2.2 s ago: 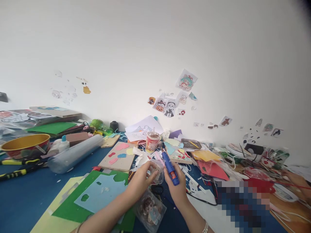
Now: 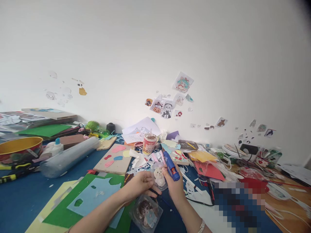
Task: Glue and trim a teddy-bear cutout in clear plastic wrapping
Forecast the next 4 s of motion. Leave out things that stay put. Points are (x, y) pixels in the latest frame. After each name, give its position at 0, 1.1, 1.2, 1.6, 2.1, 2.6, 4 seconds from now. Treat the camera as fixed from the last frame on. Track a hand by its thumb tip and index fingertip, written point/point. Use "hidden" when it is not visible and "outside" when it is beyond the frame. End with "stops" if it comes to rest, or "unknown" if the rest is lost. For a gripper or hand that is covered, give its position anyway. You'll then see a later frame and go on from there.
blue hot glue gun: (171, 166) (162, 177) (167, 170) (174, 166) stops
teddy-bear cutout in clear plastic: (159, 176) (152, 175) (154, 175) (159, 173) stops
left hand: (159, 181)/(160, 184) (146, 170)/(147, 176) (147, 166)/(148, 174) (156, 172)/(151, 176) (157, 175)/(154, 181) (158, 175)/(153, 182) (153, 176)/(149, 184)
right hand: (164, 168)/(165, 165) (160, 176)/(160, 168) (162, 172)/(164, 165) (166, 166)/(167, 164) stops

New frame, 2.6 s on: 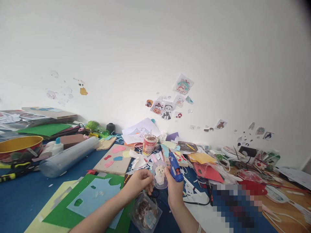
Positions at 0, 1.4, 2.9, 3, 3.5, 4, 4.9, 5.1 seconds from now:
blue hot glue gun: (174, 168) (174, 167) (172, 166) (170, 166) (167, 167) (166, 169) (165, 175) (163, 178)
teddy-bear cutout in clear plastic: (160, 175) (159, 174) (161, 178) (161, 179) (160, 179) (159, 180) (143, 159) (142, 158)
left hand: (158, 176)/(153, 183) (153, 177)/(148, 184) (158, 177)/(155, 183) (159, 179)/(155, 185) (161, 180)/(156, 184) (160, 183)/(157, 185) (146, 160)/(143, 165) (146, 160)/(143, 165)
right hand: (166, 167)/(167, 166) (166, 167)/(168, 166) (165, 168)/(165, 166) (163, 170)/(163, 166) (161, 170)/(161, 168) (160, 171)/(161, 166) (158, 177)/(159, 177) (156, 181)/(157, 180)

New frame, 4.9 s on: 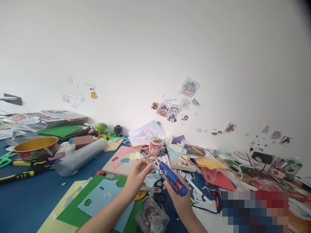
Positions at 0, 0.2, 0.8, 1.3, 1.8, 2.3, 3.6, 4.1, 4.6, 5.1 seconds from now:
blue hot glue gun: (173, 179) (170, 182) (168, 191) (165, 194) (164, 194) (165, 196) (176, 178) (175, 178) (172, 181) (171, 181)
teddy-bear cutout in clear plastic: (150, 162) (149, 161) (146, 161) (146, 160) (145, 160) (143, 160) (163, 179) (162, 179) (160, 183) (161, 183)
left hand: (154, 163)/(150, 168) (153, 162)/(150, 167) (145, 158)/(149, 158) (146, 158)/(148, 162) (147, 158)/(148, 163) (145, 157)/(138, 161) (167, 184)/(156, 191) (166, 182)/(159, 193) (163, 185)/(156, 194) (163, 185)/(159, 194)
right hand: (165, 180)/(166, 181) (163, 185)/(164, 183) (161, 192)/(161, 187) (164, 193)/(161, 185) (164, 193)/(161, 184) (164, 195)/(161, 186) (167, 180)/(167, 175) (167, 180)/(166, 176) (165, 184)/(164, 179) (165, 184)/(165, 180)

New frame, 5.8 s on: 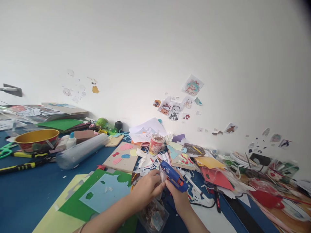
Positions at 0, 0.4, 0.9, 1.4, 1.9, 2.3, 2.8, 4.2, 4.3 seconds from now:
blue hot glue gun: (173, 176) (174, 177) (175, 176) (175, 176) (174, 175) (175, 174) (174, 176) (178, 170) (178, 170)
left hand: (165, 181)/(160, 191) (165, 181)/(163, 191) (165, 185)/(159, 191) (163, 187)/(157, 190) (162, 187)/(155, 186) (162, 189)/(157, 186) (161, 190)/(157, 186) (151, 193)/(158, 191) (152, 183)/(157, 183)
right hand: (167, 179)/(167, 176) (166, 181)/(166, 176) (168, 181)/(168, 169) (168, 181)/(168, 172) (167, 180)/(167, 172) (168, 178)/(168, 168) (167, 181)/(168, 168) (171, 173)/(173, 166) (171, 172)/(173, 165)

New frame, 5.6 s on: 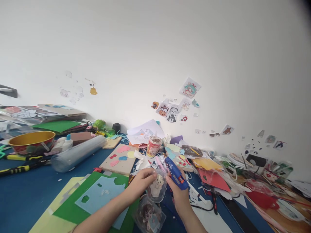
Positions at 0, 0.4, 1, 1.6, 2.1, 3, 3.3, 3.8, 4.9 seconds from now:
blue hot glue gun: (176, 173) (174, 174) (179, 170) (180, 168) (182, 167) (168, 176) (165, 181) hidden (183, 190)
teddy-bear cutout in clear plastic: (156, 186) (156, 196) (162, 183) (157, 174) (149, 166) (152, 172) (153, 171) (160, 178) (158, 184)
left hand: (160, 174)/(156, 181) (164, 177)/(156, 186) (168, 192)/(167, 190) (158, 185)/(159, 165) (147, 156)/(155, 158) (148, 161)/(160, 159) (156, 170)/(158, 159) (162, 188)/(166, 168) (161, 179)/(155, 189)
right hand: (168, 176)/(172, 166) (166, 177)/(169, 169) (172, 171)/(174, 168) (173, 170)/(173, 167) (177, 167)/(174, 170) (172, 181)/(168, 172) (168, 191)/(164, 172) (168, 174)/(167, 184) (161, 180)/(164, 190)

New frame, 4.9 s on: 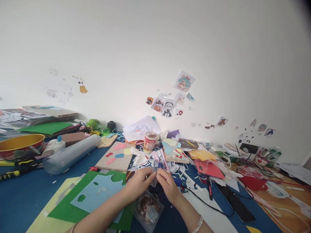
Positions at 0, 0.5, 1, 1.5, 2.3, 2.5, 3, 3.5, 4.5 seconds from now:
teddy-bear cutout in clear plastic: (154, 178) (156, 175) (156, 172) (155, 172) (154, 173) (154, 173) (154, 172) (155, 172) (157, 170)
left hand: (157, 173)/(152, 183) (157, 177)/(154, 185) (156, 178)/(154, 185) (154, 177)/(153, 184) (153, 177)/(152, 183) (153, 176)/(152, 183) (154, 176)/(153, 183) (152, 177)/(152, 184) (156, 174)/(154, 183)

